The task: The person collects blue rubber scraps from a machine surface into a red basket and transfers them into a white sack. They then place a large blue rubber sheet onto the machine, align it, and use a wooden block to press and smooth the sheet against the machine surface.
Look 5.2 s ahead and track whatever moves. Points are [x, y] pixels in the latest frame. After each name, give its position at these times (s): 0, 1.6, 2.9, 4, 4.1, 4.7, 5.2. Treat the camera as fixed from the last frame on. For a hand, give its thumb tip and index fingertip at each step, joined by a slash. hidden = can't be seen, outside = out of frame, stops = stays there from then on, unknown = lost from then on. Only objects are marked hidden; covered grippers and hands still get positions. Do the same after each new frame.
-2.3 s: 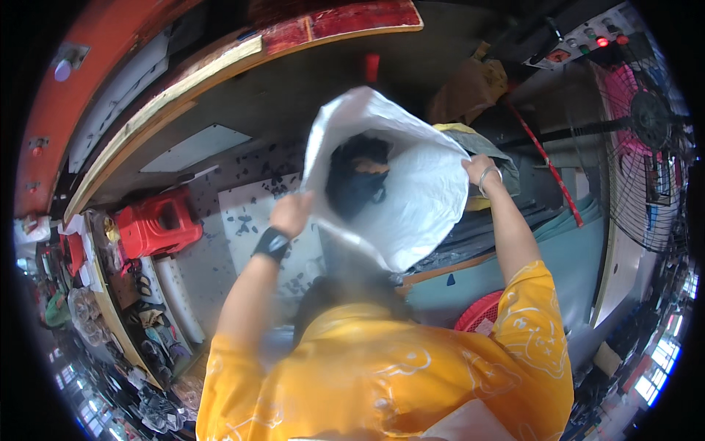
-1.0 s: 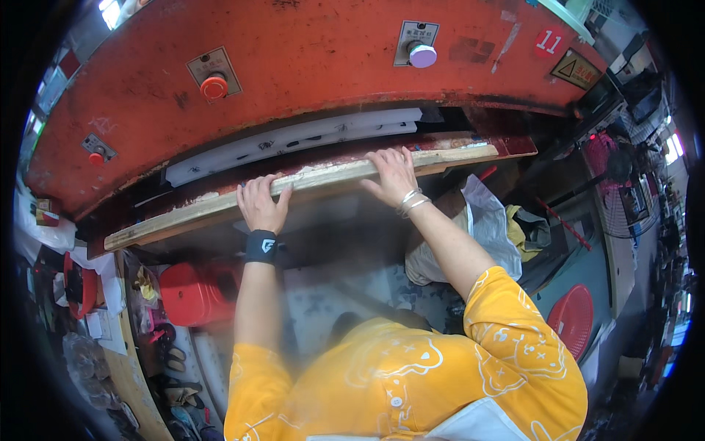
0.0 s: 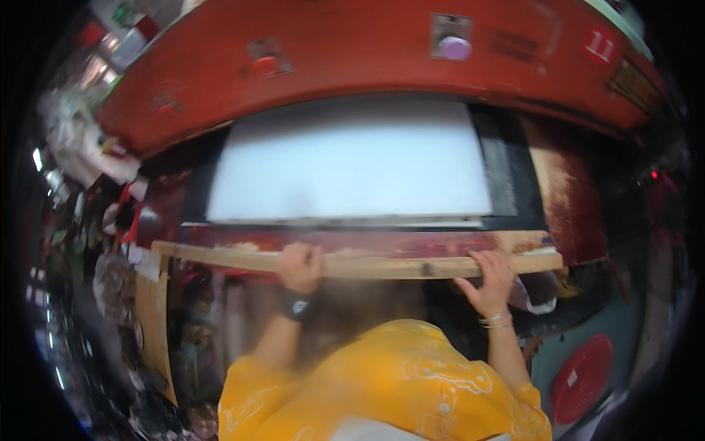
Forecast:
red sliding tray with wooden rail: [380, 248] [294, 203] [564, 287] stops
white cutting board: [350, 163] [356, 134] stops
left hand: [321, 249]/[316, 255] [361, 239]/[350, 226] [341, 304]/[353, 306] [363, 345]/[356, 351] [382, 367]/[381, 367] [471, 428]/[470, 429] outside
right hand: [461, 280]/[475, 254] [385, 292]/[390, 294] [338, 336]/[351, 337] [446, 367]/[428, 379] [456, 387]/[437, 398] outside outside

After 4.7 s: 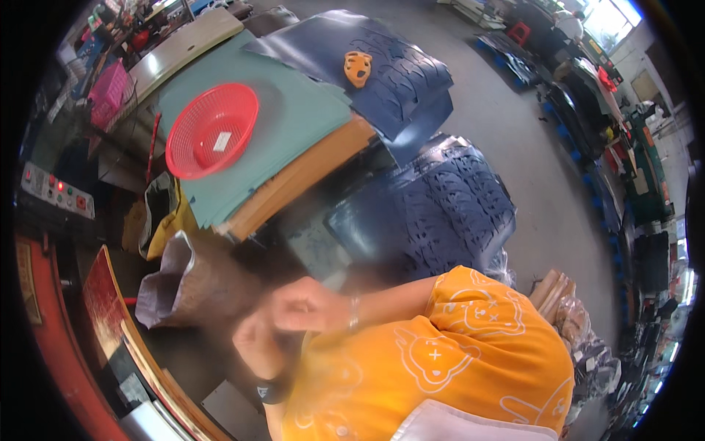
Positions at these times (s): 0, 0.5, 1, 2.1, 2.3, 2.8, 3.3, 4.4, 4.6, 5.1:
white cutting board: [154, 424] [154, 424] [154, 424] [154, 424] [154, 424] [154, 424] [154, 424] outside outside outside
orange cutting die: [357, 68] [357, 68] [357, 68] [350, 52] [361, 67] [193, 245] outside outside stops
left hand: [264, 317]/[270, 310] [270, 204]/[275, 210] [226, 230]/[238, 246] [296, 333]/[294, 334] [298, 314]/[297, 320] [321, 385]/[315, 388] outside outside outside outside
right hand: [275, 321]/[285, 322] [287, 209]/[292, 209] [292, 146]/[290, 156] [347, 62]/[349, 53] [347, 65]/[344, 63] [196, 235]/[179, 246] outside [154, 406]/[138, 397] [153, 398]/[142, 385] [158, 402]/[143, 388]

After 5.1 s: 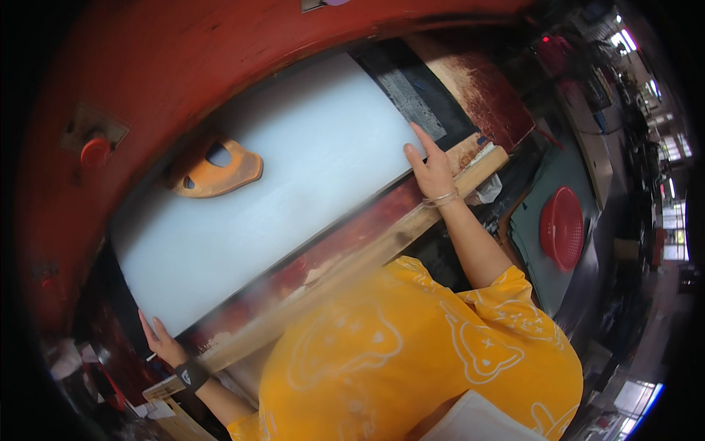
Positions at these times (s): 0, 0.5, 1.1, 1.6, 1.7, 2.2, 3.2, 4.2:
red sliding tray with wooden rail: [325, 259] [356, 221] [417, 92] [429, 81] stops
white cutting board: [264, 193] [290, 185] [351, 90] stops
left hand: [153, 318]/[138, 310] [273, 292]/[270, 289] [333, 119]/[302, 112] [275, 128]/[245, 138] [272, 130]/[244, 139] [300, 108]/[279, 117] [282, 122]/[260, 124] [261, 138]/[245, 138]
right hand: [408, 152]/[418, 127] [393, 205]/[389, 198] [550, 82]/[551, 79] [547, 34]/[540, 41] [550, 34]/[540, 38] [517, 69]/[504, 68] [527, 74]/[536, 66] [536, 51]/[535, 47]

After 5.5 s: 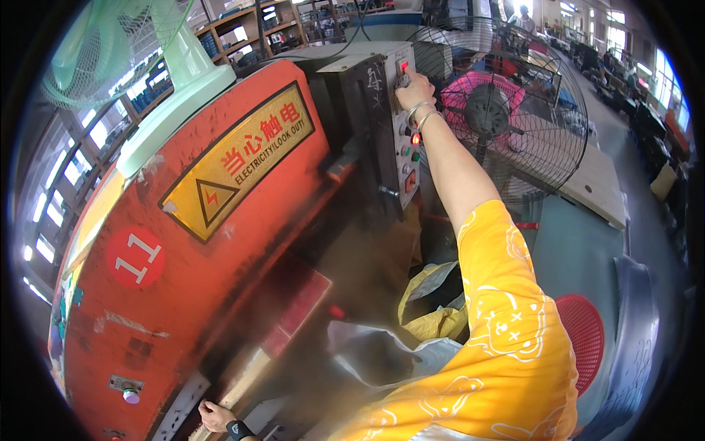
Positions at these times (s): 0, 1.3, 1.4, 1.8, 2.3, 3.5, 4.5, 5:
red sliding tray with wooden rail: [261, 351] outside outside outside outside outside stops
white cutting board: [182, 406] outside outside outside [219, 438] [214, 428] stops
orange cutting die: hidden [164, 440] outside outside outside [257, 396] [270, 404] [270, 404]
left hand: [205, 402]/[204, 402] outside outside outside outside outside unknown
right hand: [399, 90]/[402, 68] outside/[175, 429] outside/[169, 432] outside outside [288, 414]/[265, 384] [305, 437]/[302, 418] outside/[310, 435]

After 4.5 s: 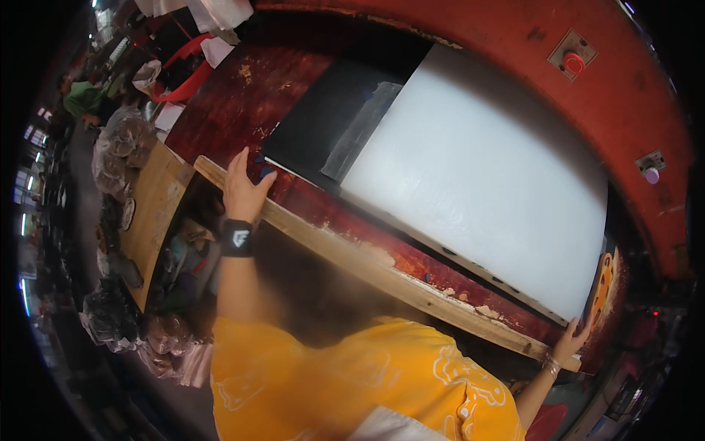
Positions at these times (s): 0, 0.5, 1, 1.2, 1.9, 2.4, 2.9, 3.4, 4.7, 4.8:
left hand: [279, 176]/[259, 147] [271, 171]/[260, 157] [273, 194]/[280, 175] [264, 187]/[261, 172] [274, 172]/[267, 164] [336, 133]/[339, 116] [363, 66]/[363, 59] [608, 261]/[615, 241] outside/[480, 435] outside/[479, 435]
right hand: [576, 319]/[589, 313] [562, 327]/[574, 320] [563, 324]/[568, 318] [562, 321]/[567, 316] [562, 324]/[565, 320] [561, 324]/[564, 321] [510, 385]/[514, 382] outside outside outside

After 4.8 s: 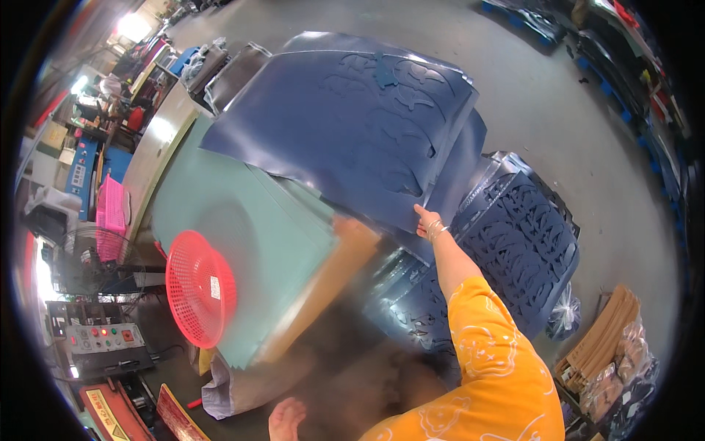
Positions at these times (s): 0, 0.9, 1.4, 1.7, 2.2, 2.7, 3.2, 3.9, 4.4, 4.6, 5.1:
blue rubber sheet with cutouts: [342, 127] [369, 259] [318, 294] [309, 426] outside outside outside outside stops
blue rubber scrap strip: hidden hidden hidden hidden hidden hidden hidden hidden [467, 212] [467, 212] [482, 213]
left hand: [290, 408]/[292, 397] [299, 300]/[310, 296] [298, 419]/[292, 406] outside outside outside outside unknown
right hand: [413, 204]/[416, 217] [426, 409]/[422, 410] [337, 386]/[315, 375] [267, 404]/[276, 393] unknown

